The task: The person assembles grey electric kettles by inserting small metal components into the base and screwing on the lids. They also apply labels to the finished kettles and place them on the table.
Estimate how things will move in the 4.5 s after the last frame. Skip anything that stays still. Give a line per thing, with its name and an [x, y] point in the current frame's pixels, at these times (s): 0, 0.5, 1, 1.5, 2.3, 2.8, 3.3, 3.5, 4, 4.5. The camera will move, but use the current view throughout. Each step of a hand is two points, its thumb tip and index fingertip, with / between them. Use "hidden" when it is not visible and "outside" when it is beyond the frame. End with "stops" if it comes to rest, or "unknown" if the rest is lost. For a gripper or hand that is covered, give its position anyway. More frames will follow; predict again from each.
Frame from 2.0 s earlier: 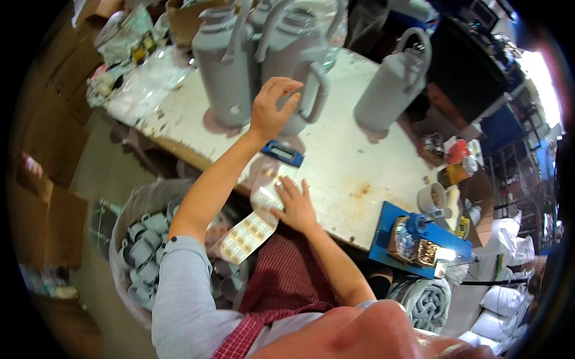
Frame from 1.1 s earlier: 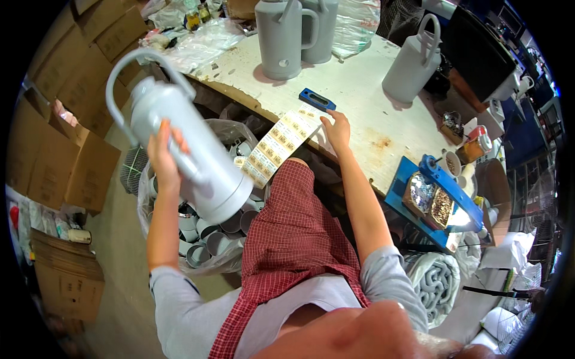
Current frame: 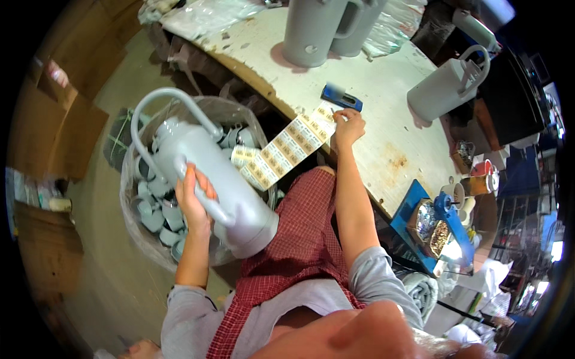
grey kettle with side handle: [216, 187] [216, 210] [212, 211] [192, 143] [258, 5] [245, 42] stops
grey kettle with side handle: [312, 29] [312, 29] [312, 29] [312, 29] [312, 29] [298, 34] [250, 47] [230, 128] [244, 173] [252, 168]
strip of barcode labels: [289, 149] [292, 153] [292, 153] [292, 153] [292, 153] [288, 153] [284, 162] [303, 144] [300, 138] [300, 140]
small barcode sticker: [334, 114] [268, 233] [256, 228] [233, 194] hidden hidden hidden hidden hidden hidden
small barcode sticker: hidden hidden hidden hidden [322, 107] [322, 107] [322, 107] [317, 122] [303, 167] [285, 220]
left hand: [187, 170]/[196, 165] [213, 157]/[218, 154] [207, 158]/[213, 158] [194, 109]/[200, 104] [276, 17]/[267, 15] outside outside [153, 53]/[167, 61] [161, 131]/[173, 137] [168, 126]/[179, 132]
right hand: [340, 112]/[342, 111] [272, 225]/[266, 204] [257, 217]/[250, 193] [298, 187]/[317, 150] [356, 25]/[370, 20] [323, 115]/[329, 108] [328, 111]/[332, 107] [331, 106]/[332, 106] [326, 104]/[329, 102] [285, 211]/[279, 197]

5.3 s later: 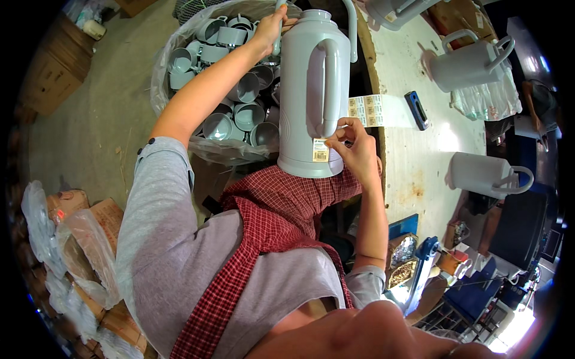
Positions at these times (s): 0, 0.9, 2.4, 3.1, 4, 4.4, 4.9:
grey kettle with side handle: [314, 97] [357, 32] [411, 8] stops
grey kettle shell with carry handle: [481, 175] [481, 175] [310, 175] [310, 179] [327, 167] [335, 131] [344, 139]
small barcode sticker: [321, 151] [362, 100] hidden hidden hidden hidden hidden
left hand: [283, 8]/[285, 21] outside [400, 180]/[401, 172] [402, 172]/[401, 166] [375, 89]/[386, 96] [340, 69]/[343, 63] [347, 69]/[358, 76]
right hand: [331, 141]/[340, 125] [450, 146]/[466, 145] [390, 279]/[393, 278] [394, 286]/[394, 284] [440, 250]/[439, 250] [398, 255]/[406, 253] [396, 255]/[398, 255]

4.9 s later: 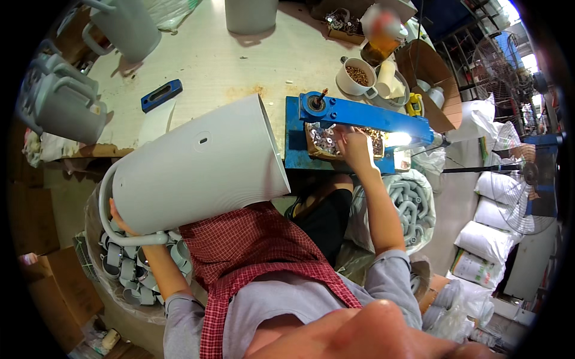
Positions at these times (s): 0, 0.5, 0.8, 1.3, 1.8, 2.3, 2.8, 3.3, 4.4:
grey kettle shell with carry handle: [199, 169] [204, 157] [211, 146] [337, 112] [341, 116] [342, 121] [324, 116] [316, 119] [349, 112]
grey plastic side handle: hidden hidden hidden hidden hidden hidden hidden [426, 196] [348, 87]
left hand: [112, 207]/[119, 189] [112, 196]/[120, 174] [111, 181]/[119, 160] [242, 100]/[244, 82] [252, 99]/[252, 84] [253, 99]/[254, 87] [225, 107]/[225, 94] [215, 106]/[225, 102] [297, 132]/[279, 109]
right hand: [336, 135]/[337, 131] [335, 95]/[333, 86] [333, 117]/[339, 94] [408, 147]/[412, 137] [410, 149]/[414, 139] [411, 154]/[416, 144] [399, 160]/[412, 152] [419, 204]/[426, 194] [351, 100]/[347, 74]

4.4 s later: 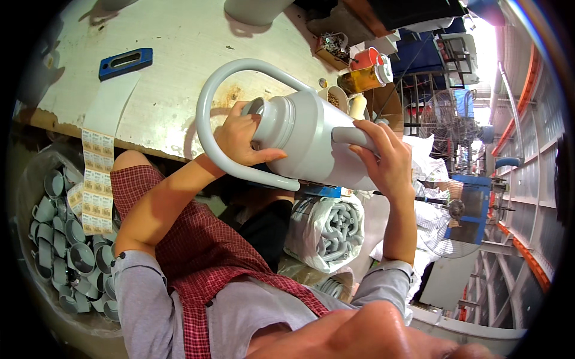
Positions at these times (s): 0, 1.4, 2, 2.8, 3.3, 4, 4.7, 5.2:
grey kettle shell with carry handle: [319, 139] [324, 142] [185, 116] [173, 137] [169, 144] [189, 147] [262, 137] [260, 137]
grey plastic side handle: [355, 136] [363, 128] [142, 26] [133, 50] [131, 57] [160, 70] [254, 80] [279, 78]
left hand: [284, 158]/[270, 127] [244, 108]/[254, 122] [56, 168]/[75, 145] [50, 184]/[65, 159] [51, 185]/[66, 161] [62, 171]/[85, 158] [110, 117]/[139, 124] [114, 117]/[133, 137]
right hand: [352, 148]/[360, 125] [347, 133]/[365, 113] [320, 168]/[321, 163] [318, 137]/[325, 131] [290, 158]/[293, 155] [343, 140]/[349, 138] [337, 169]/[345, 160] [346, 124]/[363, 95]

